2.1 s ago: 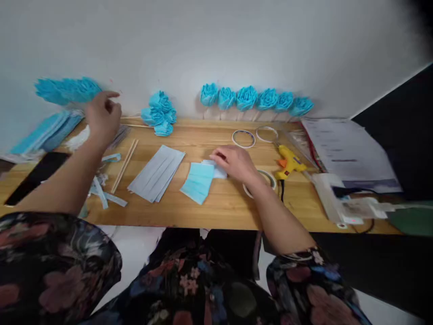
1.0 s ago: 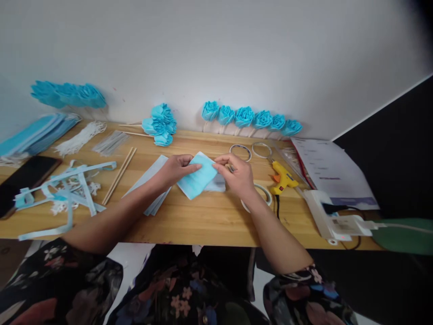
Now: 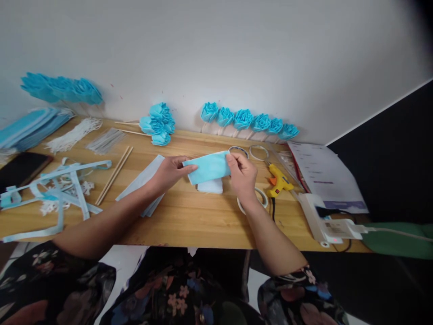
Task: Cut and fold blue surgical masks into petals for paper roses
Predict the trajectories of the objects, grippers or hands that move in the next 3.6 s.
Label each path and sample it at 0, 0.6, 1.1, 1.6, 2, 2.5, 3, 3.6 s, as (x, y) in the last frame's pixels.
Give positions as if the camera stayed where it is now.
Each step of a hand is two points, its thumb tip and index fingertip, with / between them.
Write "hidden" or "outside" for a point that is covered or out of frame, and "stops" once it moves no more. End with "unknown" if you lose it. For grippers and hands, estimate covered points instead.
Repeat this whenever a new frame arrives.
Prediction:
blue mask fabric piece: (208, 168) (210, 168) (210, 167) (212, 172) (204, 189) (204, 179) (195, 185) (196, 169)
left hand: (199, 167)/(192, 172) (200, 170)/(193, 174) (200, 167)/(197, 171) (198, 173)/(196, 178) (188, 191)/(185, 199) (186, 178)/(186, 186) (178, 158)/(194, 164) (195, 160)/(194, 164)
right hand: (229, 155)/(224, 161) (230, 155)/(225, 160) (233, 153)/(228, 160) (229, 155)/(225, 161) (217, 172)/(211, 174) (223, 168)/(218, 168) (214, 171)/(209, 171) (197, 175)/(199, 175)

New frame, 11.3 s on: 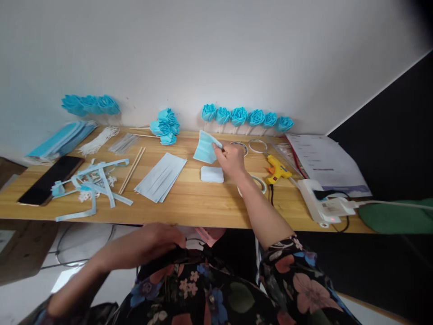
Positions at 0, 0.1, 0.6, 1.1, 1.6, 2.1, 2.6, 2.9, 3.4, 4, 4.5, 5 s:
blue mask fabric piece: (206, 148) (205, 151) (205, 152) (202, 155) (203, 154) (207, 151) (206, 152) (207, 153) (193, 144) (206, 167) (216, 153) (217, 154)
stack of trimmed pale blue masks: (162, 177) (162, 177) (163, 175) (165, 176) (166, 174) (164, 173) (158, 169) stops
left hand: (168, 236)/(178, 239) (157, 212)/(167, 210) (157, 187)/(156, 191) (172, 180)/(164, 183) (171, 174)/(166, 180) (174, 174)/(168, 177) (195, 139)/(204, 141) (215, 141)/(211, 144) (192, 129)/(192, 133) (214, 150)/(212, 155) stops
right hand: (215, 145)/(216, 153) (214, 148)/(211, 150) (214, 150)/(210, 149) (212, 152)/(206, 149) (212, 152)/(207, 149) (218, 148)/(212, 146) (212, 146)/(223, 157) (212, 147)/(221, 157) (199, 161)/(206, 168) (212, 146)/(209, 143) (230, 135)/(228, 141) (233, 134)/(232, 141)

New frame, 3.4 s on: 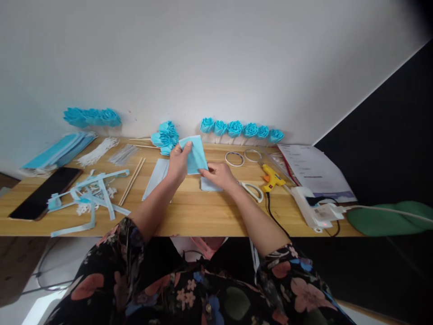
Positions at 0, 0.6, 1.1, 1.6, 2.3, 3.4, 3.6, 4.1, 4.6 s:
blue mask fabric piece: (194, 154) (206, 177) (216, 163) (217, 164) (210, 170) (198, 155) (204, 161) (208, 165) (209, 167)
left hand: (193, 141)/(193, 144) (213, 161)/(212, 165) (214, 162)/(212, 167) (214, 163)/(212, 166) (213, 165)/(211, 170) (191, 146)/(191, 151) (197, 150)/(196, 157) (204, 154)/(203, 158) (211, 158)/(210, 157)
right hand: (200, 170)/(206, 177) (212, 157)/(209, 154) (229, 146)/(226, 151) (231, 146)/(230, 152) (211, 159)/(210, 162) unknown

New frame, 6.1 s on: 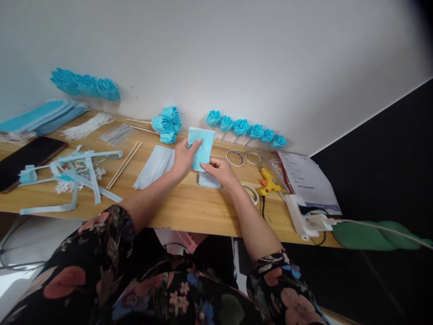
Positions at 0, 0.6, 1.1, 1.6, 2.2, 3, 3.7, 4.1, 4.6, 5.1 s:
blue mask fabric piece: (202, 148) (204, 151) (207, 155) (217, 158) (223, 155) (212, 167) (224, 157) (225, 157) (216, 159) (208, 153)
left hand: (202, 140)/(199, 144) (204, 142)/(202, 146) (209, 147)/(207, 150) (219, 161)/(214, 164) (221, 165)/(215, 166) (216, 156)/(211, 162) (214, 156)/(208, 161) (214, 157)/(206, 161) (214, 154)/(214, 144) (212, 146)/(210, 149)
right hand: (200, 164)/(207, 172) (207, 155)/(212, 165) (217, 149)/(217, 157) (228, 145)/(227, 151) (238, 142)/(237, 146) (222, 149)/(220, 152) (242, 141)/(238, 146) (243, 141)/(238, 146) (223, 149)/(220, 152) (214, 153)/(217, 140)

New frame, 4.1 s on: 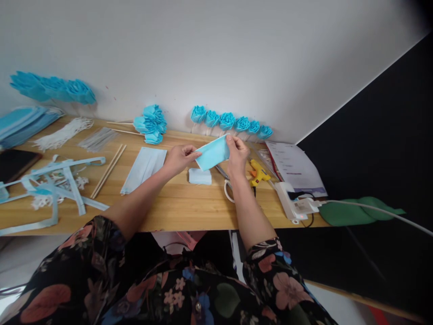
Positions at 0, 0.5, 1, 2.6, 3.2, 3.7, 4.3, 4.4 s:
blue mask fabric piece: (212, 153) (203, 155) (195, 150) (184, 143) (193, 150) (197, 155) (205, 155) (209, 149)
left hand: (202, 153)/(195, 159) (201, 150)/(201, 140) (197, 142)/(197, 146) (179, 132)/(179, 139) (189, 139)/(189, 148) (195, 143)/(195, 149) (205, 153)/(201, 156) (204, 154)/(200, 157)
right hand: (229, 135)/(225, 140) (209, 144)/(206, 148) (201, 150)/(203, 136) (195, 156)/(197, 164) (196, 150)/(196, 151) (211, 141)/(206, 145) (210, 134)/(211, 141) (220, 130)/(219, 138)

